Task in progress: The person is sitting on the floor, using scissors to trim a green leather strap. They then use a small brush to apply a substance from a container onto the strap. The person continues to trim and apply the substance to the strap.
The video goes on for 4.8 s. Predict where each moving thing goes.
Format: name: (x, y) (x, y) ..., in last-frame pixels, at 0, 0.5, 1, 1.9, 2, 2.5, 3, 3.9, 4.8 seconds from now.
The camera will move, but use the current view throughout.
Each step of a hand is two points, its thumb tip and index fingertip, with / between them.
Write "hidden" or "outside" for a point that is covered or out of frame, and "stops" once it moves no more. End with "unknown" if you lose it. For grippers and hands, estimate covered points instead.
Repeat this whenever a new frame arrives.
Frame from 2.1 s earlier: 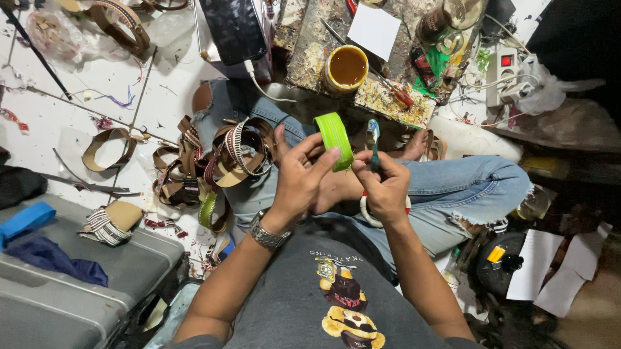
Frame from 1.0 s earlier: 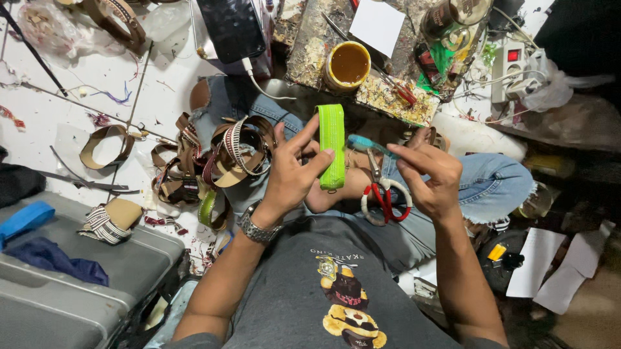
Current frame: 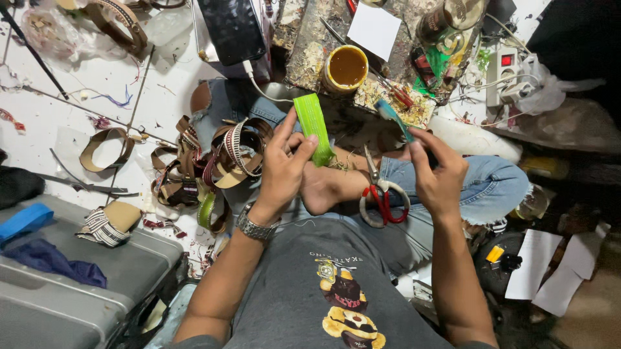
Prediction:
lime green strap with brown buckle end: (312, 128) (316, 137) (313, 130) (323, 136) (323, 136) (320, 135) (322, 138) stops
teal toothbrush: (399, 122) (370, 75) (382, 85) (364, 148) (366, 144) (369, 163) (373, 151) (369, 168) (371, 156)
left hand: (313, 143)/(295, 107) (320, 146)/(305, 111) (317, 143)/(305, 110) (324, 145)/(311, 111) (323, 145)/(312, 111) (320, 144)/(309, 109) (321, 147)/(311, 113) stops
right hand: (413, 145)/(408, 130) (390, 95)/(381, 84) (401, 108)/(395, 97) (377, 161)/(372, 149) (381, 159)/(376, 146) (384, 172)/(380, 159) (392, 162)/(386, 151) (390, 174)/(384, 166) (392, 165)/(385, 157)

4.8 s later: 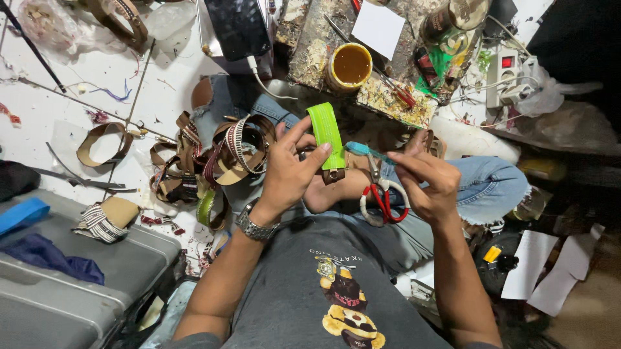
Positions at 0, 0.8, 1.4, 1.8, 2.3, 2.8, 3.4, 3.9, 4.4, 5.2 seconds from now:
lime green strap with brown buckle end: (327, 137) (323, 135) (326, 137) (333, 144) (336, 143) (332, 150) (347, 156) (337, 158) (332, 153) (334, 154)
teal toothbrush: (375, 154) (372, 171) (372, 165) (394, 138) (381, 160) (369, 174) (392, 134) (380, 136) (371, 149) (371, 150)
left hand: (325, 146)/(315, 111) (324, 146)/(311, 110) (325, 147)/(313, 111) (335, 163)/(315, 115) (339, 167)/(323, 121) (326, 138)/(326, 126) (348, 167)/(346, 142) (336, 143)/(338, 133) (332, 136)/(332, 127) (332, 135)/(331, 128)
right hand: (395, 164)/(390, 156) (395, 175)/(388, 168) (387, 173)/(382, 162) (404, 160)/(401, 142) (348, 184)/(352, 173) (350, 200)/(350, 183) (380, 156)/(363, 139) (394, 152)/(374, 134) (384, 160)/(379, 147) (389, 159)/(382, 147)

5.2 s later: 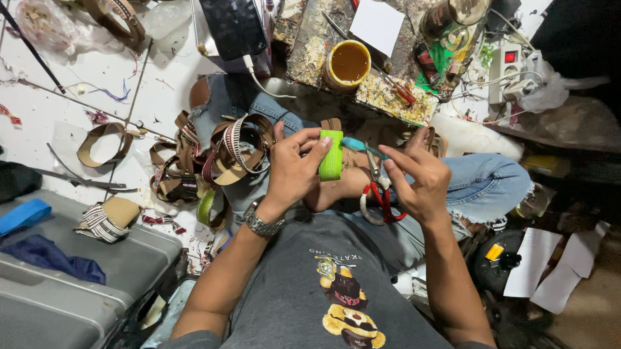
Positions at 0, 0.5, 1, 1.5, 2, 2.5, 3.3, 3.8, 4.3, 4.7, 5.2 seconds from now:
lime green strap with brown buckle end: (331, 154) (332, 156) (324, 146) (346, 134) (347, 140) (348, 141) (387, 161) (350, 136) (343, 143) (357, 156) (340, 157)
teal toothbrush: (369, 149) (370, 147) (371, 184) (433, 142) (428, 108) (424, 101) (424, 104) (437, 131) (412, 130) (419, 147) (369, 157)
left hand: (329, 135)/(328, 127) (330, 139)/(329, 130) (319, 132)/(317, 124) (349, 163)/(354, 161) (378, 170)/(367, 180) (383, 171)/(370, 173) (384, 170)/(381, 167) (347, 132)/(334, 116) (323, 140)/(324, 133) (321, 172)/(304, 149) (346, 146)/(342, 145)
right hand: (388, 159)/(380, 146) (387, 155)/(380, 143) (389, 185)/(381, 175) (428, 161)/(420, 144) (426, 126)/(435, 120) (425, 121)/(438, 111) (424, 126)/(438, 119) (412, 145)/(411, 138) (380, 141)/(361, 137) (374, 157)/(365, 152) (348, 165)/(345, 157)

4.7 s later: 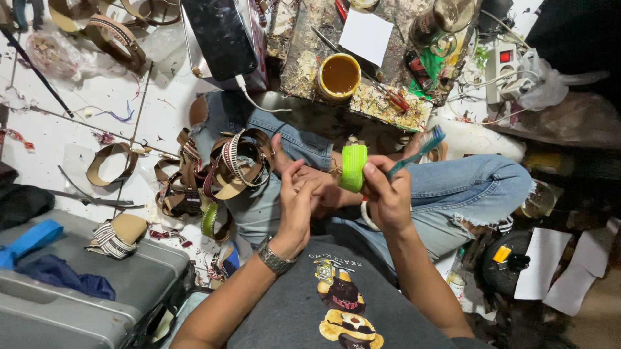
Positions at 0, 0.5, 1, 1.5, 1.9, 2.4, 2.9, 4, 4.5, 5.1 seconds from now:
lime green strap with brown buckle end: (353, 166) (335, 169) (317, 147) (311, 149) (315, 154) (318, 150) (331, 159) (339, 162) (331, 163) (329, 166)
teal toothbrush: (413, 155) (364, 167) (380, 107) (353, 79) (364, 85) (366, 107) (373, 143) (374, 152) (372, 165) (375, 152)
left hand: (318, 183)/(301, 161) (339, 158)/(337, 157) (317, 142)/(310, 147) (309, 144)/(308, 151) (309, 147)/(307, 150) (319, 144)/(316, 143) (330, 145)/(329, 136) (336, 150)/(336, 138) (325, 149)/(327, 138) (326, 152)/(323, 144)
right hand: (369, 166)/(360, 162) (343, 176)/(340, 168) (394, 126)/(398, 121) (377, 98)/(367, 88) (391, 110)/(382, 98) (389, 132)/(380, 121) (383, 156)/(379, 143) (387, 163)/(382, 150) (389, 171)/(383, 162) (394, 162)/(387, 151)

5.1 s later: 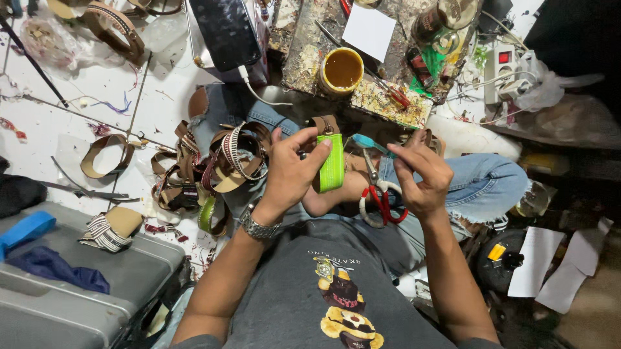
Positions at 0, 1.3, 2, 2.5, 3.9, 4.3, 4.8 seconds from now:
teal toothbrush: (377, 147) (374, 149) (374, 170) (372, 157) (359, 142) (357, 152) (364, 151)
left hand: (328, 146)/(325, 139) (322, 139)/(320, 124) (321, 137)/(318, 122) (322, 138)/(321, 122) (325, 146)/(327, 139) (321, 143)/(325, 132) (327, 144)/(329, 132)
right hand: (396, 157)/(389, 146) (393, 159)/(387, 148) (391, 172)/(384, 164) (388, 165)/(383, 154) (365, 161)/(352, 154) (369, 162)/(360, 153) (378, 160)/(373, 147)

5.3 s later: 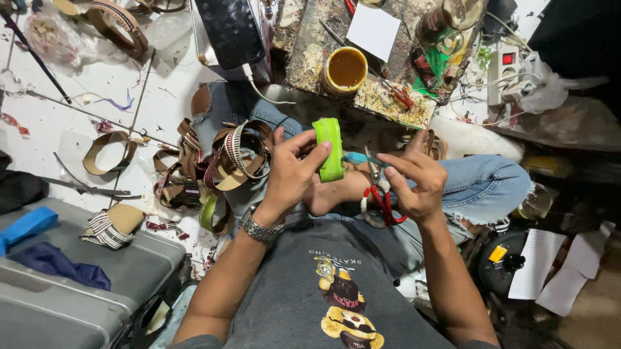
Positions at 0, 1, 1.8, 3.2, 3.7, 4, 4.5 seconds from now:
lime green strap with brown buckle end: (329, 149) (332, 152) (331, 152) (326, 139) (312, 130) (315, 136) (311, 134)
teal toothbrush: (372, 161) (371, 152) (370, 147) (357, 141) (394, 121) (376, 109) (390, 130)
left hand: (330, 142)/(332, 130) (332, 144)/(335, 132) (332, 146)/(334, 127) (327, 150)/(326, 134) (311, 133)/(309, 118) (317, 137)/(315, 122) (312, 136)/(310, 120)
right hand: (385, 167)/(378, 155) (388, 162)/(381, 148) (387, 155)/(381, 143) (343, 159)/(343, 153) (402, 141)/(405, 135) (385, 129)/(386, 121) (401, 153)/(395, 154)

